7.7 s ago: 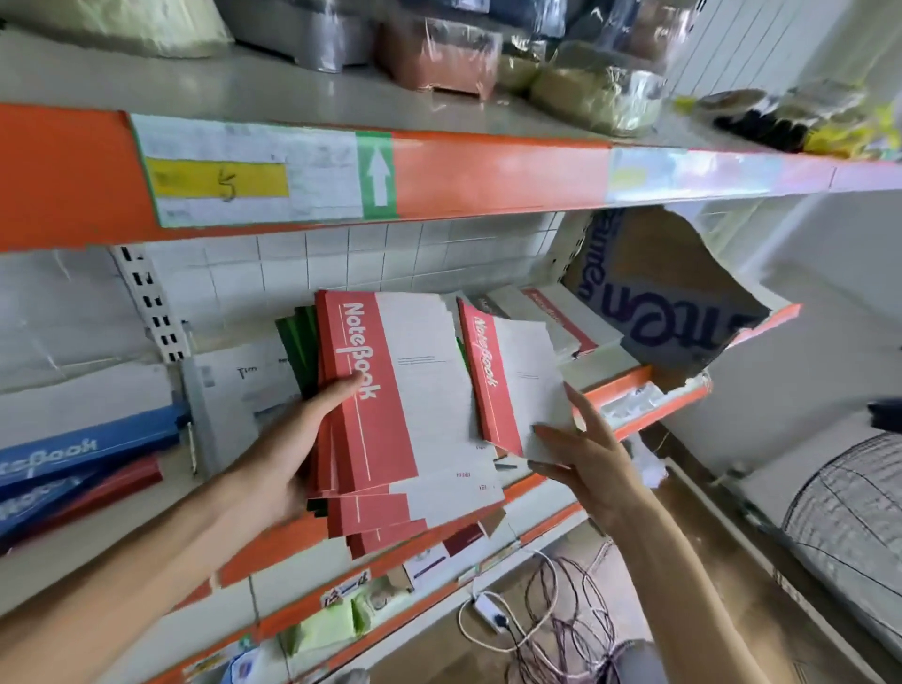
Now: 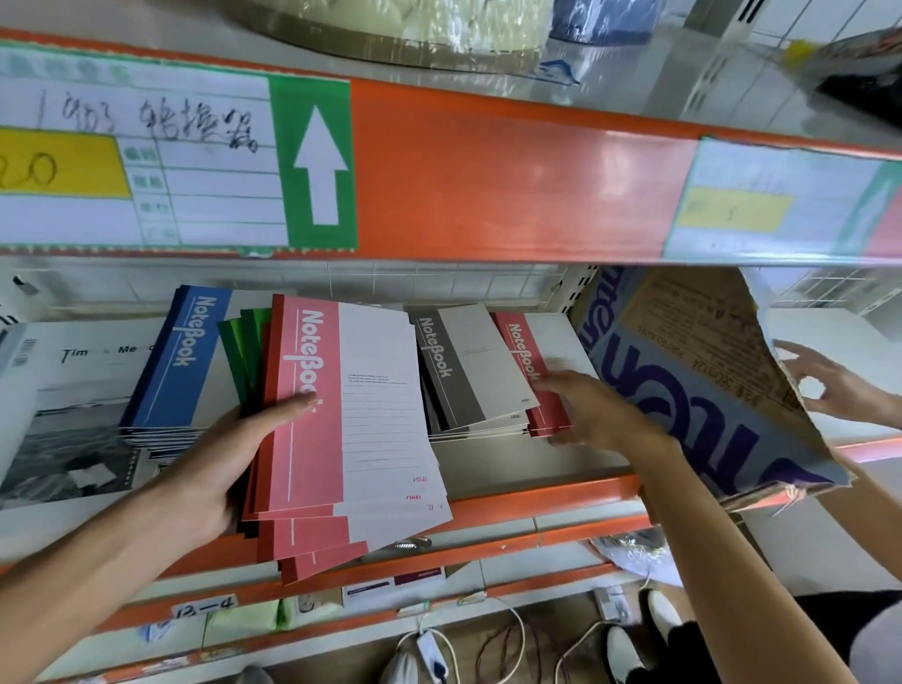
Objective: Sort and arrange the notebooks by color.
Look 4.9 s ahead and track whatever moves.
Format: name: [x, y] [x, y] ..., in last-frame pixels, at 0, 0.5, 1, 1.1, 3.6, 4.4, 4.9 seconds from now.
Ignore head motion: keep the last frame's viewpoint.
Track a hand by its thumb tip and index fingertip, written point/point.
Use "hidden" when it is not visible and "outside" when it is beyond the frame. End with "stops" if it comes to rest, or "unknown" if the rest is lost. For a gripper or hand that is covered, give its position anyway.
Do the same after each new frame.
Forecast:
stack of red and green notebooks: hidden hidden [315, 430] [299, 436] [358, 426] [321, 452] [327, 448]
red and white notebook: hidden hidden [317, 409] [305, 413] [552, 361] [552, 361] hidden
red and white notebook: hidden hidden hidden hidden [364, 411] [457, 396] [551, 360]
right hand: [547, 451]/[529, 385] [498, 431]/[506, 371] [466, 403]/[480, 372] [415, 391]/[419, 394] [471, 373]/[460, 391] [493, 382]/[502, 375] [586, 341]/[594, 320]

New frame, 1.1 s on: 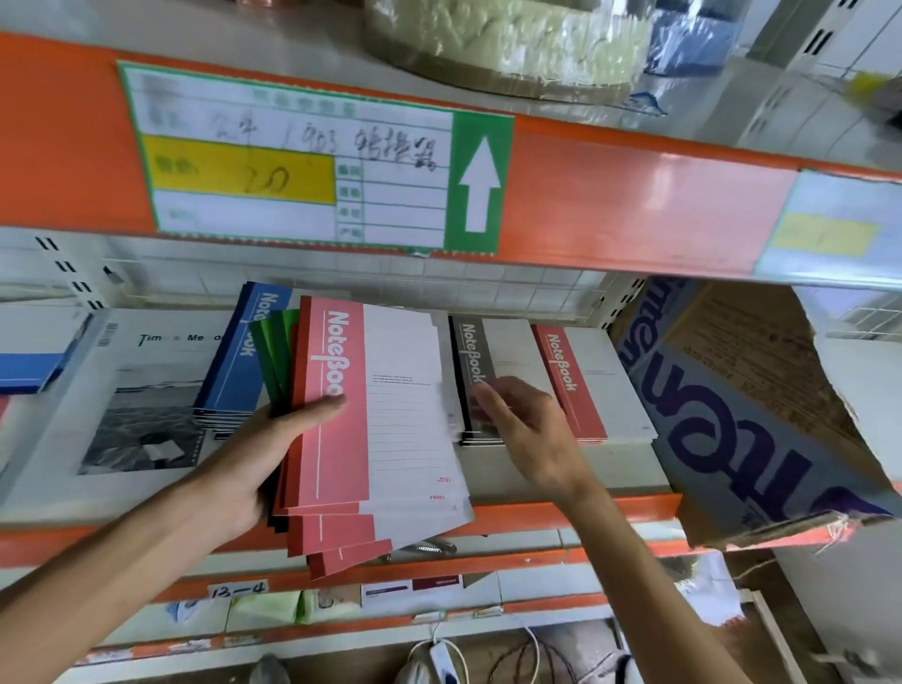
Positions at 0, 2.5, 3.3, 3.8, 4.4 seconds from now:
stack of red and green notebooks: [366, 426] [414, 423] [381, 443] [385, 441] [388, 438]
red and white notebook: [374, 405] [606, 373] [606, 373] hidden hidden
red and white notebook: hidden [423, 408] [507, 401] [595, 374] [600, 379]
left hand: [365, 401]/[349, 398] [397, 393]/[390, 394] [369, 391]/[367, 398] unknown
right hand: [471, 393]/[471, 397] [524, 379]/[510, 397] [541, 391]/[551, 384] [632, 357]/[641, 337] [549, 387]/[554, 363]

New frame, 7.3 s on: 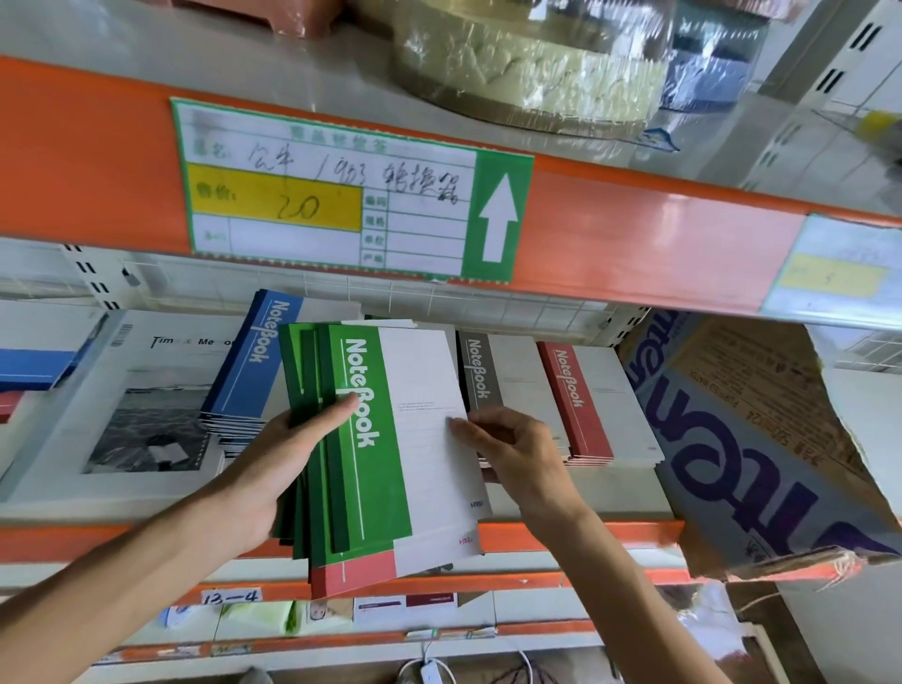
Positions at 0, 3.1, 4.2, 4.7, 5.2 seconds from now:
stack of red and green notebooks: hidden [260, 451] hidden [229, 454] [241, 459]
green and white notebook: [406, 430] [390, 378] hidden hidden hidden
green and white notebook: hidden [276, 443] [410, 380] [389, 371] [389, 371]
green and white notebook: hidden hidden hidden [246, 431] [282, 441]
right hand: [456, 424]/[457, 426] [351, 432]/[340, 441] [454, 374]/[453, 375] [334, 409]/[335, 418] [360, 428]/[359, 431]

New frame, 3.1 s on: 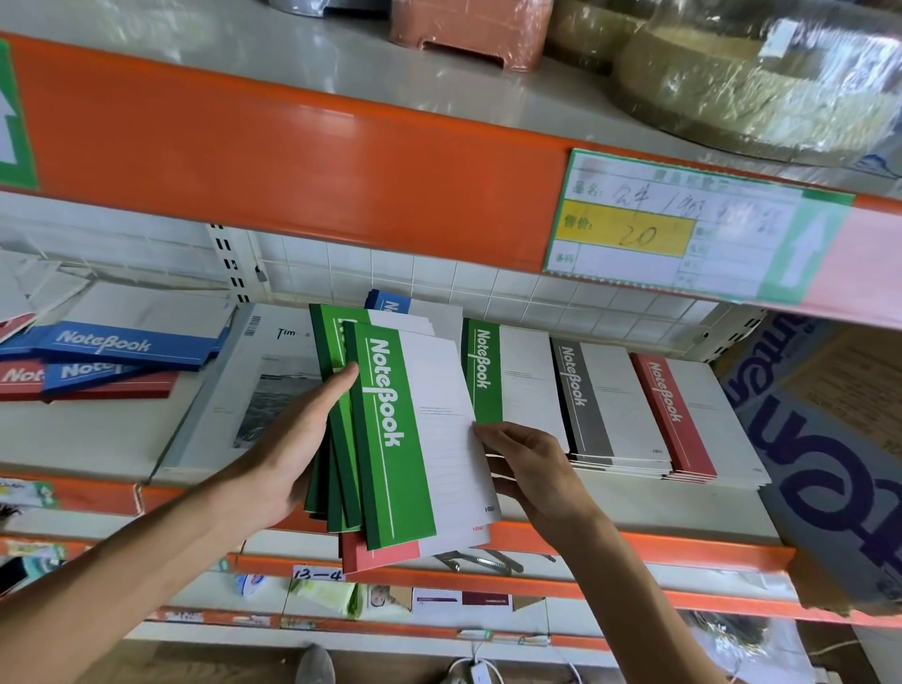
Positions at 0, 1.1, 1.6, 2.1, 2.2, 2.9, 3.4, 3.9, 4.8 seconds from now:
stack of red and green notebooks: [402, 440] hidden [391, 441] [407, 446] [408, 447] [378, 427] [363, 428] [357, 428] [364, 422]
green and white notebook: [423, 434] [513, 383] [514, 374] [514, 374] [514, 374] hidden hidden hidden hidden
green and white notebook: hidden hidden [404, 421] [438, 433] [446, 434] [527, 379] [512, 383] [513, 378] hidden
green and white notebook: hidden hidden hidden hidden hidden [403, 422] [386, 420] [375, 421] [528, 381]
right hand: [476, 429]/[463, 437] [555, 380]/[552, 381] [461, 407]/[458, 415] [485, 426]/[481, 429] [490, 426]/[488, 430] [562, 373]/[565, 378] [549, 382]/[552, 382] [455, 414]/[452, 394] [559, 368]/[565, 373]

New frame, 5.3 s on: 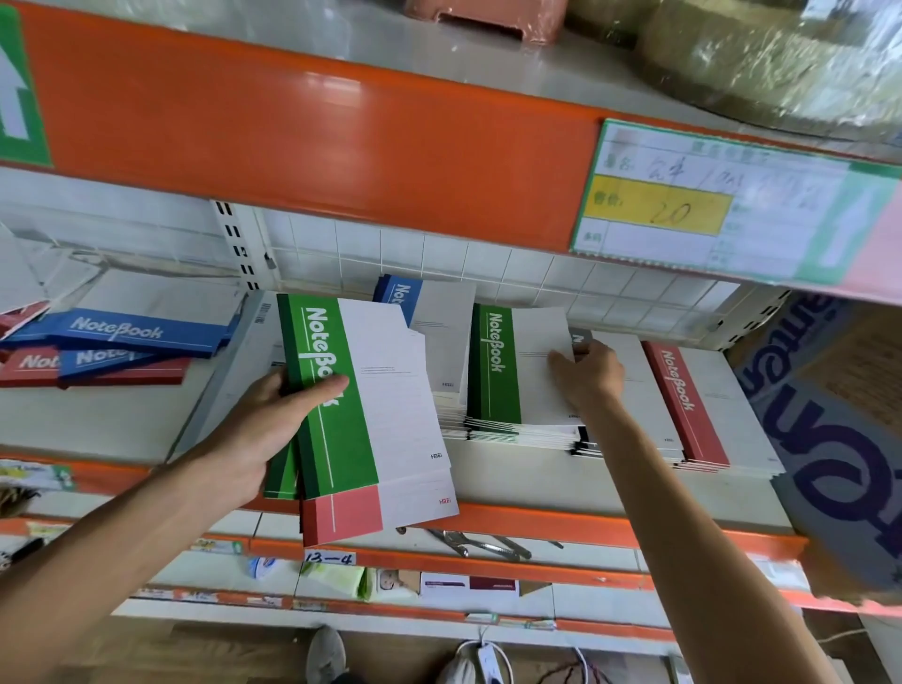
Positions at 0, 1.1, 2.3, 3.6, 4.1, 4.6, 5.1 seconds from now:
stack of red and green notebooks: [362, 416] [391, 435] [381, 418] [532, 421] [562, 423] [566, 429] [538, 428]
green and white notebook: [361, 395] [415, 402] [540, 341] stops
red and white notebook: hidden [402, 519] [393, 418] [621, 428] [690, 398] [714, 403] [714, 403]
left hand: [348, 379]/[340, 371] [392, 384]/[383, 377] [361, 354]/[361, 352] [521, 402]/[523, 375] [528, 398]/[529, 374] [532, 401]/[529, 378] [508, 408]/[508, 381]
right hand: [558, 354]/[565, 356] [464, 421]/[465, 420] [561, 387]/[567, 382] [658, 430]/[662, 437] [726, 408]/[738, 375] [670, 409]/[683, 396] [675, 404]/[687, 391]

